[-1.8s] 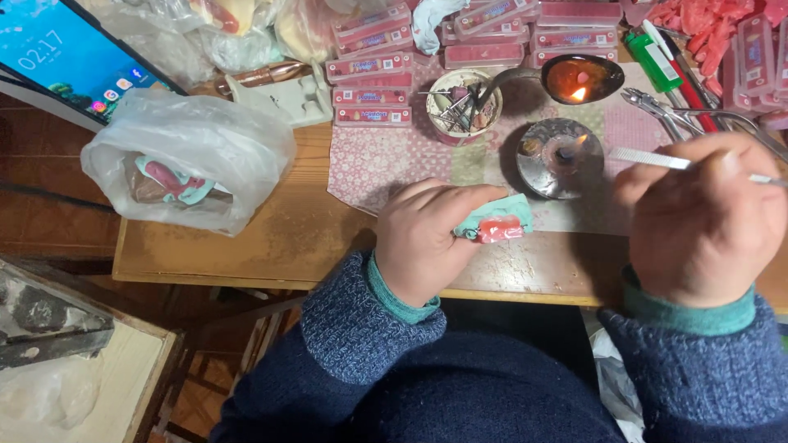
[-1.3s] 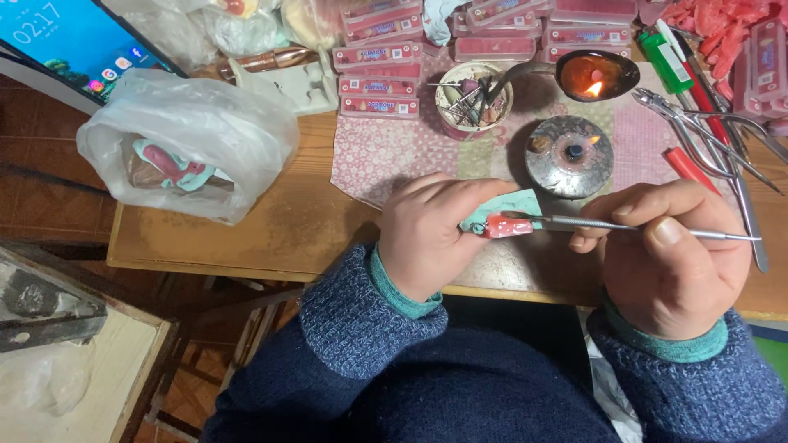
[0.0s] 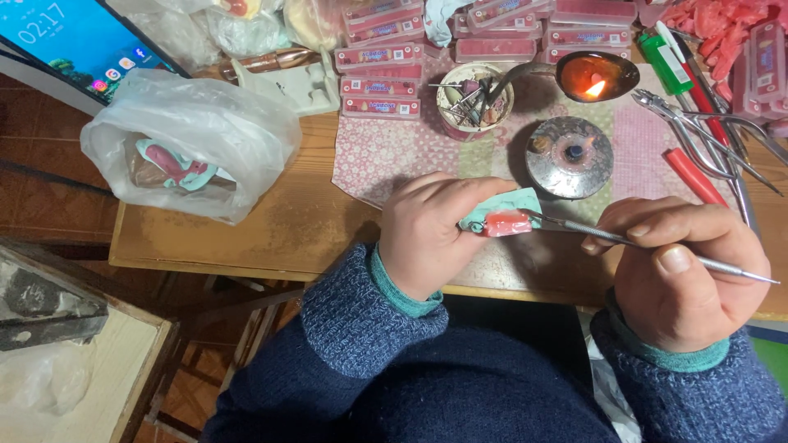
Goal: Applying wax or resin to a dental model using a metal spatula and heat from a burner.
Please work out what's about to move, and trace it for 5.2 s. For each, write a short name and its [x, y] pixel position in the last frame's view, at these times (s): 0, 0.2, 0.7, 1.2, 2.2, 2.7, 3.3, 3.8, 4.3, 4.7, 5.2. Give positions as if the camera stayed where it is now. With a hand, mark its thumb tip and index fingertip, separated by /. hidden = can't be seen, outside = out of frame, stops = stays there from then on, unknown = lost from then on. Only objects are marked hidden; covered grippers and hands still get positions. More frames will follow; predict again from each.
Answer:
teal dental model with red wax rims: [504, 214] [504, 214] [503, 213] [501, 211] [504, 214] [504, 217] [525, 231] [535, 233] [532, 231] stops
metal wax spatula: [646, 246] [647, 248] [625, 298] [712, 144] [740, 190] [679, 188] hidden hidden hidden hidden hidden
left hand: [509, 222]/[511, 184] [506, 223]/[509, 184] [498, 227]/[507, 184] [500, 220]/[505, 179] [504, 221]/[507, 183] [504, 228]/[507, 186] [509, 227]/[534, 201] [516, 234]/[538, 192] [519, 233]/[534, 200] stops
right hand: [675, 249]/[650, 255] [672, 251]/[648, 247] [635, 297]/[629, 274] [754, 153]/[726, 150] [737, 201]/[699, 215] [688, 211]/[686, 207] [574, 211]/[605, 140] [577, 203]/[597, 160] [587, 200]/[608, 184] [572, 209]/[586, 154] [576, 206]/[601, 151]

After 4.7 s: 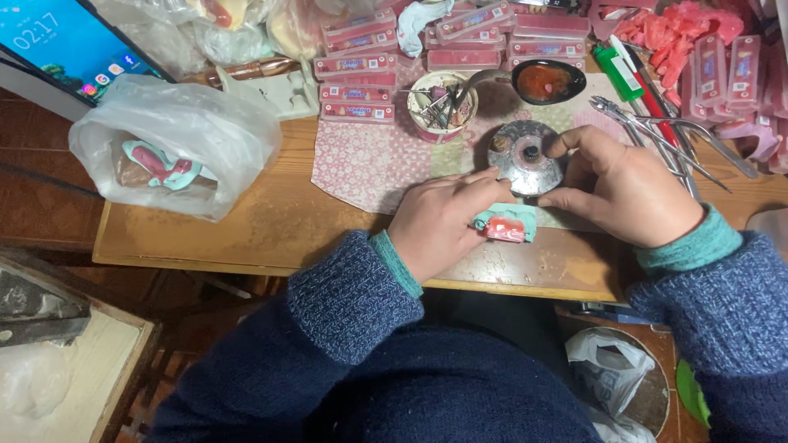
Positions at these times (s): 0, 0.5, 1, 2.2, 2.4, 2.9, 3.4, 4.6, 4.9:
teal dental model with red wax rims: [506, 223] [505, 221] [505, 222] [502, 221] [502, 223] [505, 224] [503, 223] [504, 230] [512, 244]
left hand: [498, 222]/[509, 193] [494, 224]/[507, 192] [496, 224]/[509, 191] [495, 224]/[507, 192] [495, 221]/[508, 193] [493, 222]/[508, 196] [497, 225]/[507, 195] [503, 232]/[508, 201] [502, 243]/[518, 215]
right hand: [546, 206]/[557, 156] [550, 204]/[570, 155] [554, 200]/[575, 164] [540, 206]/[545, 189] [544, 203]/[549, 190] [546, 195]/[556, 176] [539, 204]/[548, 173] [591, 67]/[590, 41] [608, 122]/[601, 102]

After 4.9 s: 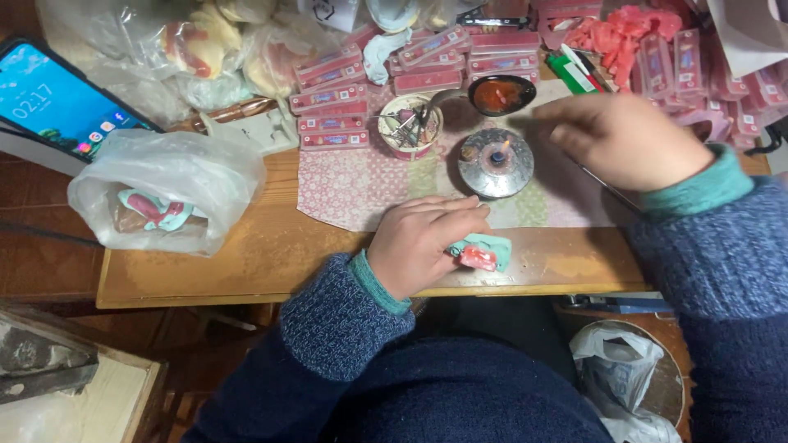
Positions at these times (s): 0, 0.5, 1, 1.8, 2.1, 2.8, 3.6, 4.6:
round metal spirit burner: [495, 164] [512, 176] [502, 180] [491, 183] stops
left hand: [473, 253]/[483, 224] [465, 244]/[479, 218] [473, 248]/[476, 229] [456, 249]/[469, 228] [457, 249]/[470, 227] [456, 250]/[468, 227] [457, 248]/[472, 225] [464, 249]/[473, 227]
right hand: [559, 130]/[552, 113] [541, 222]/[568, 176] [530, 224]/[522, 178] [520, 220]/[523, 170] [516, 222]/[512, 178] [518, 223]/[519, 210] [523, 216]/[534, 181] [518, 221]/[514, 205]

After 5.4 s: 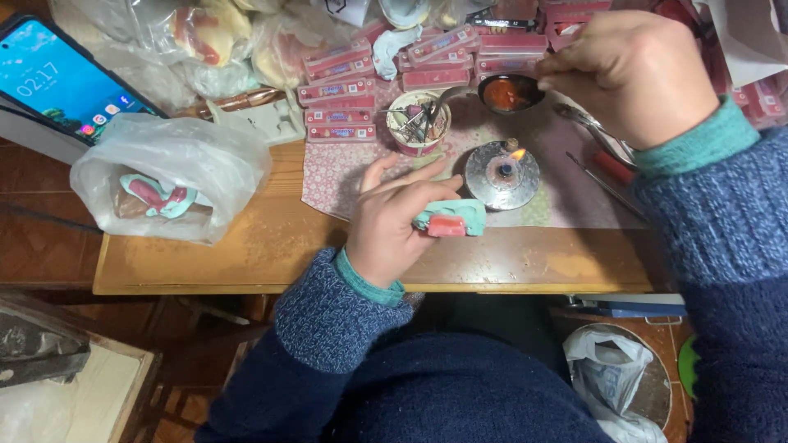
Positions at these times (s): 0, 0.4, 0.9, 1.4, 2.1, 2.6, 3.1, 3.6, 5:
teal dental model with red wax rims: [451, 219] [451, 217] [473, 241] [467, 238] [450, 224] [457, 229] [455, 231] [457, 234] [472, 232]
left hand: [459, 226]/[454, 197] [456, 217]/[452, 192] [463, 243]/[485, 205] [461, 241]/[471, 216] [459, 228]/[451, 203] [452, 225]/[457, 207] [464, 232]/[455, 203] [468, 234]/[459, 203] [486, 277]/[465, 183]
right hand: [548, 86]/[553, 64] [594, 53]/[583, 39] [532, 207]/[532, 188] [574, 160]/[597, 156] [540, 75]/[548, 60] [608, 85]/[604, 40] [531, 243]/[547, 202] [484, 243]/[501, 202] [495, 245]/[521, 210]

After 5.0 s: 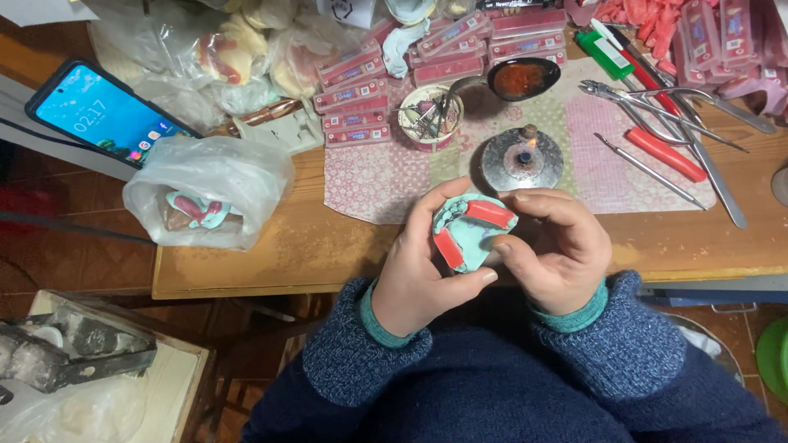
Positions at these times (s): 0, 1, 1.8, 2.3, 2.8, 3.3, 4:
teal dental model with red wax rims: [473, 231] [473, 227] [467, 238] [461, 220] [465, 199] [466, 171] [467, 183]
metal wax spatula: [650, 171] [650, 171] [650, 171] [657, 154] [606, 156] [618, 152] [617, 84]
left hand: [491, 276]/[463, 183] [476, 274]/[460, 184] [479, 279]/[461, 201] [461, 261]/[449, 192] [456, 243]/[443, 160] [453, 200]/[444, 137] [445, 225]/[446, 143]
right hand: [498, 243]/[522, 205] [511, 224]/[523, 195] [627, 168]/[641, 168] [654, 204]/[644, 188] [602, 160]/[594, 139] [646, 143]/[605, 148] [649, 83]/[626, 99]

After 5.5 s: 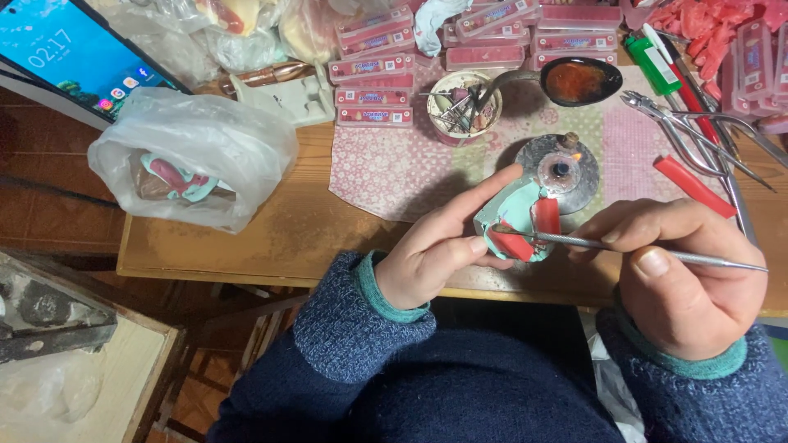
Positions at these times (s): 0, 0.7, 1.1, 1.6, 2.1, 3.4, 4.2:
metal wax spatula: [640, 251] [693, 107] [667, 165] [623, 225] [635, 244] [630, 260] [636, 263]
left hand: [479, 245]/[512, 174] [468, 244]/[509, 167] [473, 240]/[515, 175] [479, 241]/[521, 183] stops
right hand: [653, 258]/[630, 252] [725, 100]/[679, 115] [731, 164]/[668, 187] [667, 216]/[624, 229] [664, 249]/[631, 245] [660, 267]/[631, 259] [659, 268]/[634, 258]

